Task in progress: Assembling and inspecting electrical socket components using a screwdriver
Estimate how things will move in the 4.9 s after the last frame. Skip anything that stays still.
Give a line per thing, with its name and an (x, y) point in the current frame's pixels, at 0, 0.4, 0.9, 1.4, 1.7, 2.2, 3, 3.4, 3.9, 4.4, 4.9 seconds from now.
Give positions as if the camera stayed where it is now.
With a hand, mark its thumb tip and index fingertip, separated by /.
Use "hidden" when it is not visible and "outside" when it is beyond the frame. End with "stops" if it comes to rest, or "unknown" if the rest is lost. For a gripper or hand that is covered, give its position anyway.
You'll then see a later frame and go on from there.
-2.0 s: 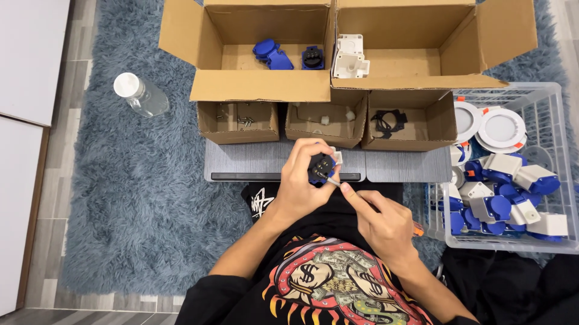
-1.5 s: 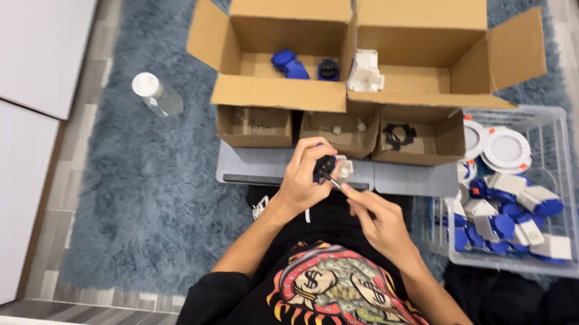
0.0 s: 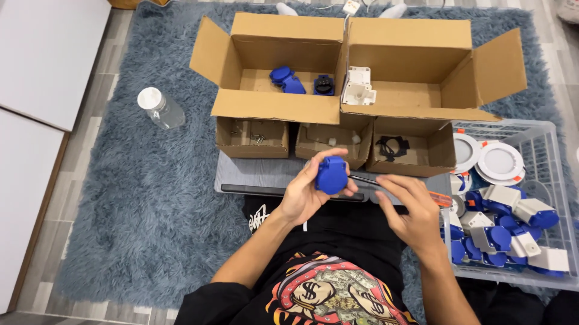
blue socket with hinged lid and black core: (331, 175) (345, 171) (348, 178) (347, 180) (347, 177) (344, 176) (357, 166) (305, 98) (300, 47) (312, 69) (310, 82)
white plastic socket housing: (339, 175) (339, 175) (339, 175) (339, 175) (339, 175) (339, 175) (339, 175) (339, 175) (339, 175) (339, 175) (337, 188)
left hand: (315, 158)/(346, 152) (323, 153)/(356, 151) (330, 150)/(357, 179) (329, 152)/(351, 184) (329, 154)/(356, 173) (338, 187)/(356, 153) (363, 182)/(363, 139) (319, 120)/(314, 80) (304, 35)/(306, 44) (318, 86)/(311, 60) (319, 73)/(311, 69)
right hand: (377, 192)/(377, 181) (344, 180)/(350, 152) (388, 153)/(383, 174) (392, 156)/(388, 182) (369, 188)/(362, 164) (340, 188)/(353, 162) (373, 173)/(373, 160) (365, 182)/(368, 163) (337, 194)/(336, 178) (336, 193)/(337, 186) (339, 193)/(337, 195)

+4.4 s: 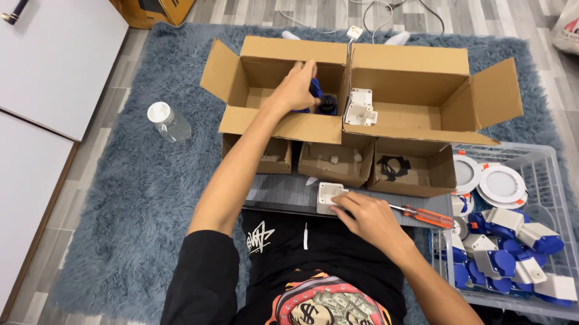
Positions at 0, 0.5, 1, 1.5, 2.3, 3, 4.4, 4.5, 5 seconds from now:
white plastic socket housing: (330, 199) (331, 201) (331, 192) (314, 190) (297, 192) (318, 196) (335, 196) stops
left hand: (319, 105)/(313, 80) (321, 93)/(313, 88) (329, 190)/(323, 167) (326, 215)/(314, 167) (313, 208)/(289, 173) (327, 210)/(312, 175) (343, 219)/(337, 185) stops
right hand: (334, 209)/(335, 202) (337, 209)/(335, 211) (344, 210)/(339, 207) (344, 215)/(341, 208) (319, 210)/(316, 200) (344, 213)/(334, 202) (338, 206)/(335, 205) stops

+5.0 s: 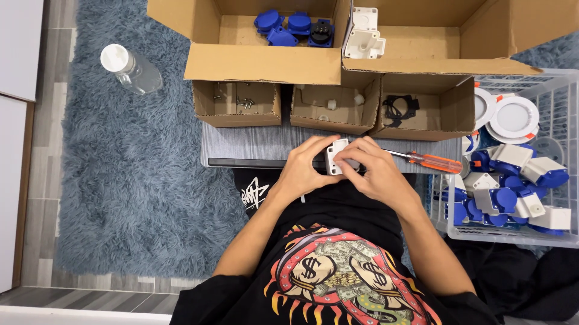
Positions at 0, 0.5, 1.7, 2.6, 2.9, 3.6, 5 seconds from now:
white plastic socket housing: (340, 158) (340, 158) (340, 158) (339, 158) (340, 157) (341, 157) (329, 161)
left hand: (344, 176)/(339, 137) (342, 175)/(339, 137) (342, 175)/(339, 137) (344, 175)/(340, 136) (342, 175)/(338, 136) (344, 175)/(340, 136) (327, 170)/(330, 142)
right hand: (340, 162)/(335, 162) (338, 163)/(335, 164) (337, 164)/(333, 163) (338, 164)/(335, 163) (337, 164)/(333, 161) (351, 159)/(347, 156) (355, 166)/(349, 142)

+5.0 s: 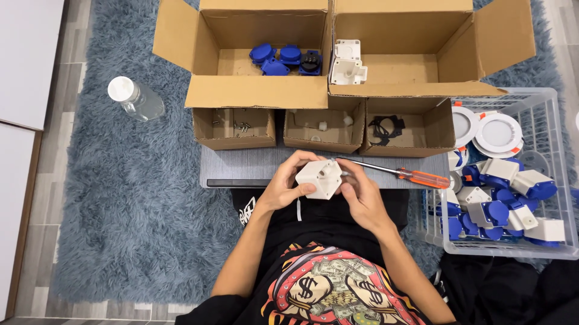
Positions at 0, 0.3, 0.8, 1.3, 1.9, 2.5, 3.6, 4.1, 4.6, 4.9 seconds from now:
white plastic socket housing: (319, 179) (324, 180) (323, 177) (317, 190) (308, 183) (317, 186) (355, 34) (346, 50) stops
left hand: (317, 187)/(319, 161) (323, 196)/(329, 159) (302, 182)/(318, 156) (315, 208)/(307, 164) (301, 196)/(300, 166) (309, 194)/(310, 166) (316, 186)/(311, 167) (316, 185)/(310, 170) (328, 191)/(322, 182) (332, 190)/(324, 185)
right hand: (345, 182)/(338, 160) (342, 177)/(337, 160) (330, 197)/(344, 160) (326, 197)/(330, 168) (305, 197)/(312, 168) (318, 207)/(323, 167) (354, 50)/(356, 14) (357, 37)/(364, 12) (553, 90)/(558, 73) (505, 156)/(510, 144)

